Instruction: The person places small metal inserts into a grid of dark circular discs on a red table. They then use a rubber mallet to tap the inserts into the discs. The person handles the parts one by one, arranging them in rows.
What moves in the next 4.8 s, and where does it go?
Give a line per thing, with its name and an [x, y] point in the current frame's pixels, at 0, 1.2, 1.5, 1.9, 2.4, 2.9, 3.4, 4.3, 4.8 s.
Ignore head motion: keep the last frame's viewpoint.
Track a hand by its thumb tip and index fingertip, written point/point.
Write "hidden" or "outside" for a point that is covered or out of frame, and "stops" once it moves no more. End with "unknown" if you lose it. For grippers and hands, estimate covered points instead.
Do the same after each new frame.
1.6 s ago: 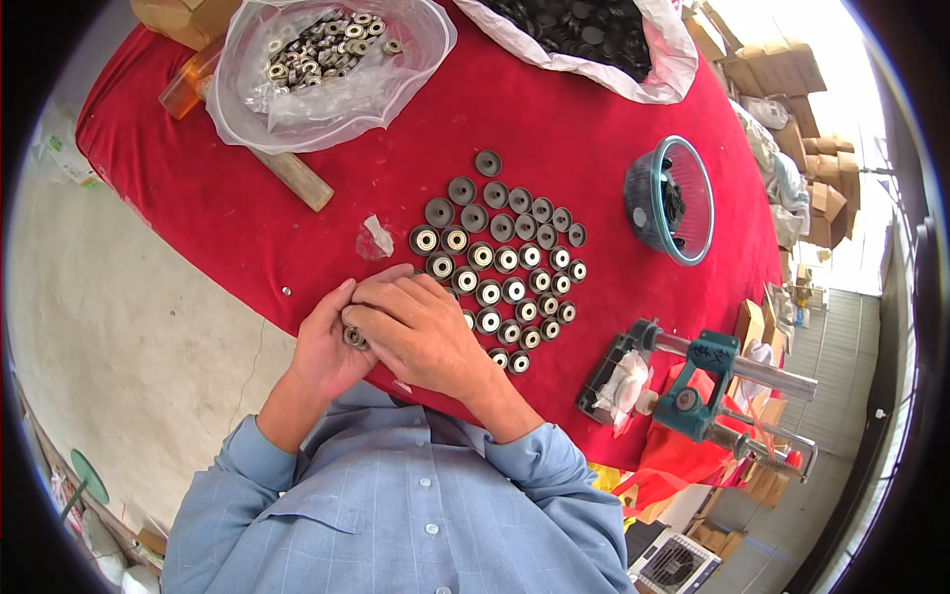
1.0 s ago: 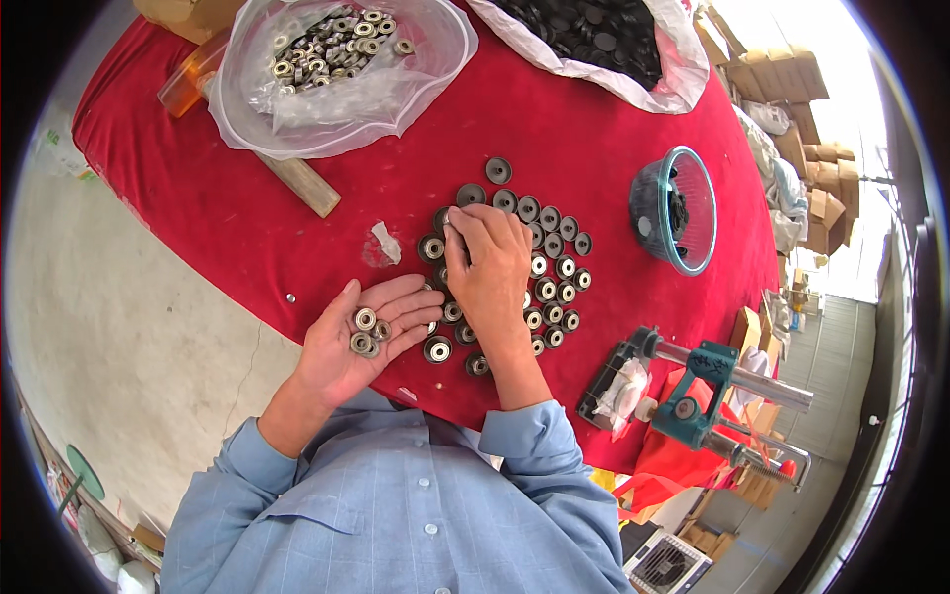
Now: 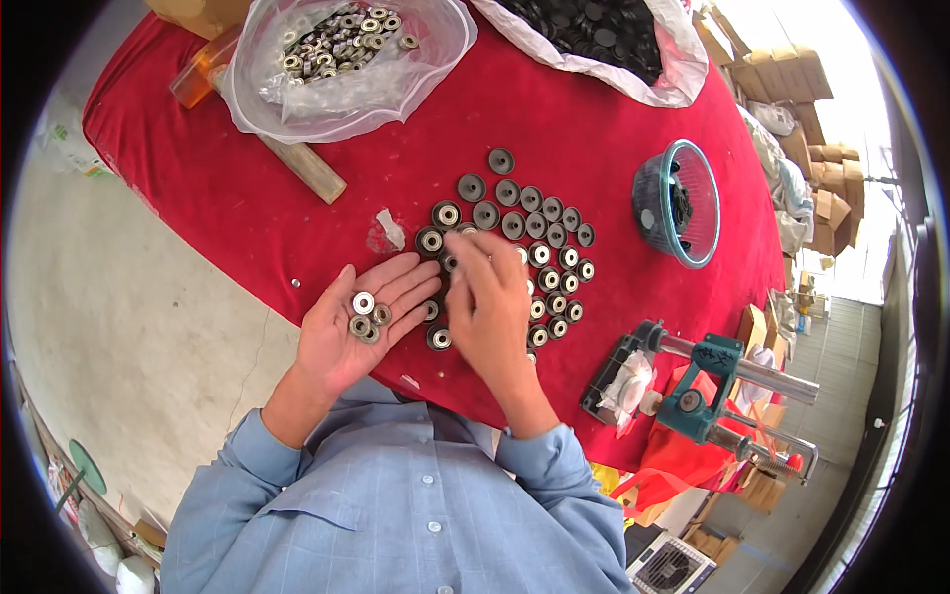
round metal insert: hidden hidden hidden hidden [515, 227] [504, 231] [501, 227] [485, 232] [485, 232]
round metal insert: hidden hidden hidden hidden hidden hidden hidden [383, 288] [417, 248]
right hand: [458, 279]/[451, 237] [483, 253]/[480, 220] [462, 272]/[463, 239] [369, 346]/[378, 318] [509, 235]/[517, 223] [504, 253]/[505, 228] [506, 264]/[506, 228] [552, 242]/[563, 230] [550, 259]/[550, 226]

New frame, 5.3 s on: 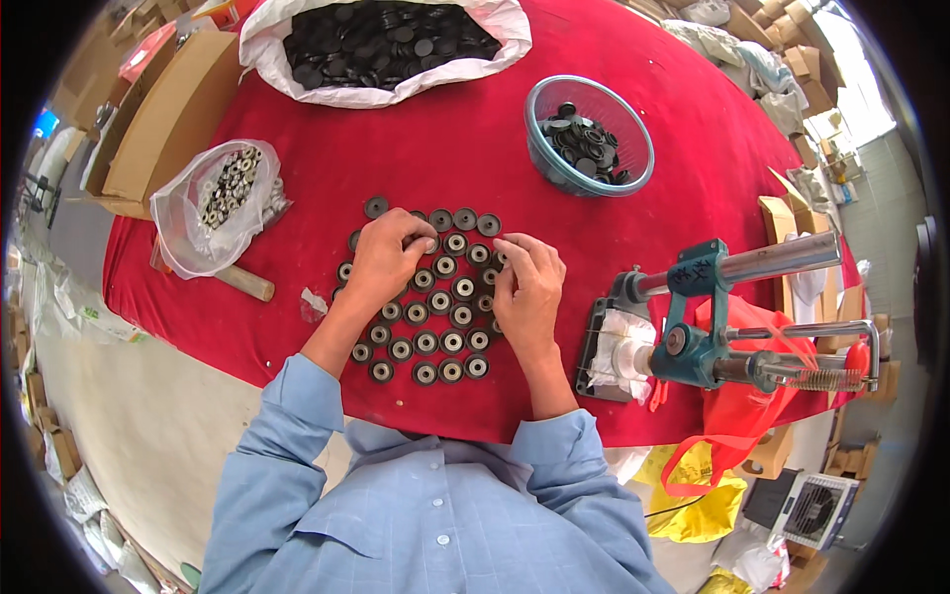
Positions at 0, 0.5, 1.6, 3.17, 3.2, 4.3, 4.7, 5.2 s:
handful of metal inserts: hidden hidden hidden hidden hidden [426, 272] [376, 283] [340, 277]
left hand: [429, 243]/[429, 233] [422, 238]/[419, 230] [230, 181]/[223, 172] [223, 163]/[226, 171] [209, 168]/[215, 176] [411, 240]/[428, 249] [361, 250]/[377, 256] [329, 268]/[355, 270]
right hand: [507, 269]/[501, 243] [512, 264]/[507, 246] [529, 260]/[520, 244] [523, 254]/[513, 243] [517, 255]/[507, 244] [457, 294]/[448, 278] [490, 260]/[489, 250] [515, 222]/[512, 210]

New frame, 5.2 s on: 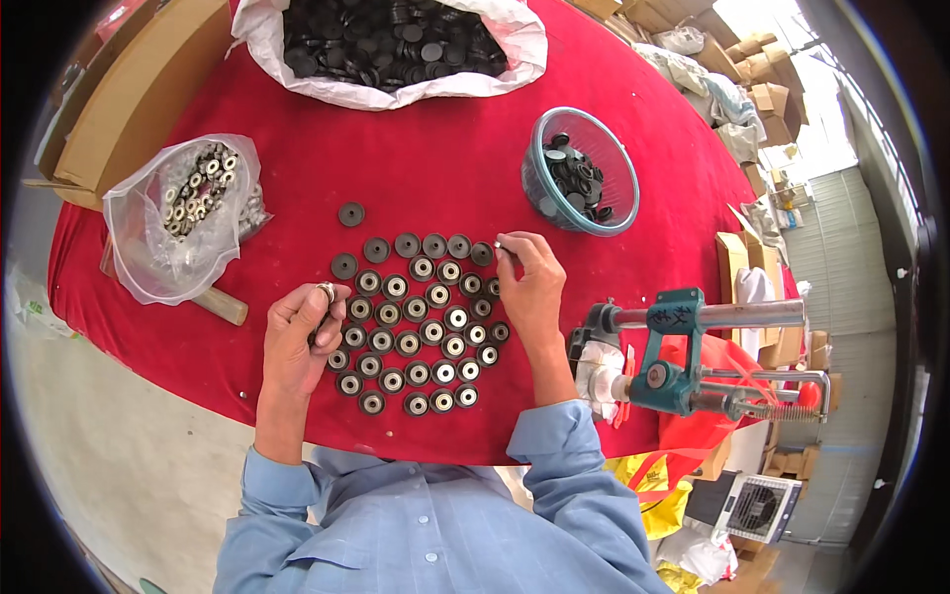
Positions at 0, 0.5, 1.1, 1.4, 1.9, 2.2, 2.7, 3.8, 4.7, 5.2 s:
handful of metal inserts: [325, 301] [331, 304] [338, 307] [343, 311] [339, 332] [341, 332] [332, 313] stops
round metal insert: [499, 245] [485, 254] [486, 254] [486, 255] [478, 259] stops
round metal insert: hidden hidden hidden hidden hidden [398, 301] [454, 241] stops
left hand: [315, 292]/[340, 293] [321, 293]/[345, 301] [331, 297]/[355, 307] [333, 297]/[359, 310] [372, 313]/[383, 331] [371, 313]/[386, 336] [313, 278]/[354, 268] [311, 273]/[362, 256] stops
right hand: [503, 250]/[502, 238] [492, 265]/[490, 249] [497, 281]/[487, 249] [498, 288]/[487, 254] [378, 342]/[362, 310] [413, 307]/[409, 288] [464, 250]/[465, 240] [368, 313]/[347, 289] [449, 243]/[447, 232] [454, 271]/[441, 244]

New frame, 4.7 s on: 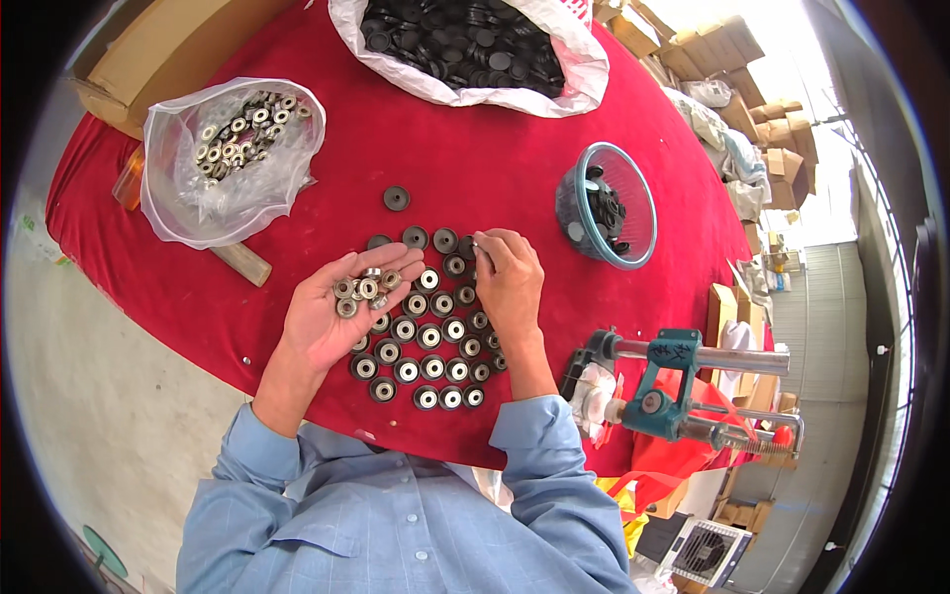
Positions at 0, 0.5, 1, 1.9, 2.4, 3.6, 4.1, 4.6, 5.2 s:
handful of metal inserts: [364, 290] [363, 291] [365, 285] [332, 278] [332, 277] [331, 278] [321, 277] [324, 274] [315, 272]
round metal insert: hidden hidden hidden hidden hidden [370, 287] [414, 238] [414, 237] hidden
left hand: [350, 254]/[400, 248] [346, 255]/[397, 246] [347, 246]/[399, 237] [312, 247]/[345, 222] [308, 249]/[344, 223] [318, 250]/[355, 223] [305, 250]/[337, 219] [310, 247]/[349, 215] [297, 242]/[333, 206]
right hand: [478, 247]/[478, 237] [477, 275]/[470, 247] [472, 269]/[477, 234] [446, 248]/[452, 238] [446, 247]/[450, 238] [364, 298]/[369, 277] [417, 249]/[418, 230] [429, 268]/[419, 234] [398, 256]/[408, 235]

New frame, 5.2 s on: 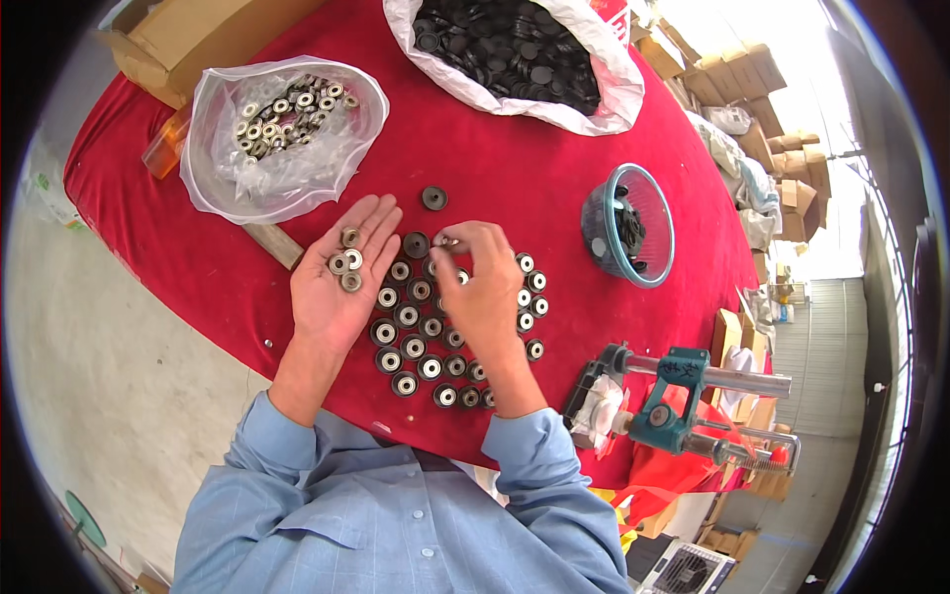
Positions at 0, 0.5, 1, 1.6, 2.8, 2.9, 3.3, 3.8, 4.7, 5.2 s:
clear plastic bag of metal inserts: [283, 138] [283, 138] [283, 138] [283, 138] [283, 138] [283, 138] [283, 138] [286, 120] [322, 116] [322, 116]
handful of metal inserts: [347, 261] [346, 264] [348, 263] [364, 278] [353, 278] [345, 285] hidden hidden hidden hidden
round metal insert: [444, 242] [414, 243] [413, 243] hidden [413, 243] [413, 243] [413, 243] [413, 243] hidden hidden
left hand: [334, 230]/[372, 198] [329, 232]/[369, 200] [333, 228]/[374, 200] [347, 225]/[403, 215] [340, 230]/[380, 221] [336, 237]/[353, 261] [298, 83]/[291, 89] [279, 175]/[277, 142] [454, 264]/[479, 221] [414, 309]/[420, 218]
right hand: [433, 254]/[446, 235] [416, 256]/[416, 238] [424, 280]/[416, 241] [392, 266]/[378, 242] [446, 231]/[435, 191] [439, 231]/[428, 192] [520, 254]/[532, 215] [551, 361]/[563, 338] [496, 274]/[504, 238] [506, 366]/[556, 318]

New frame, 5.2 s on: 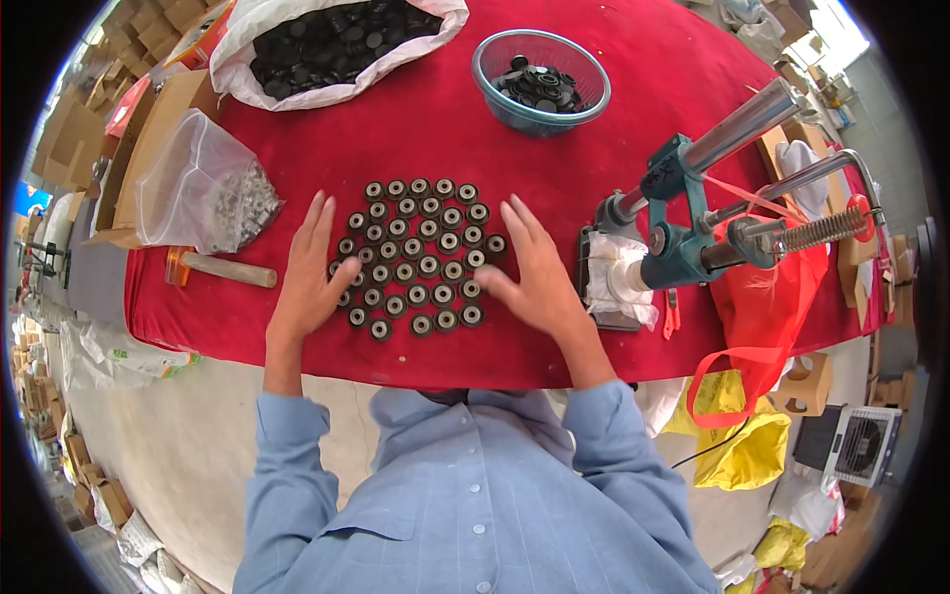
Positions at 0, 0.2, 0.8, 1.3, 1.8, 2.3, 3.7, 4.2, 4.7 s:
orange mallet with wooden handle: [212, 267] [212, 267] [213, 264] [207, 318] [469, 291] [511, 197] [553, 264] [525, 255] [495, 241]
left hand: [366, 267]/[334, 201] [404, 335]/[352, 261] [248, 257]/[217, 274] [209, 309]/[214, 300] [476, 376]/[471, 333] [392, 308]/[356, 255] [403, 321]/[369, 256] stops
right hand: [477, 275]/[507, 206] [459, 343]/[496, 247] [499, 291]/[523, 243] [512, 284]/[523, 244] [481, 333]/[481, 293] [535, 231]/[546, 170] [576, 307]/[592, 248] [558, 304]/[562, 240] [535, 278]/[539, 223]

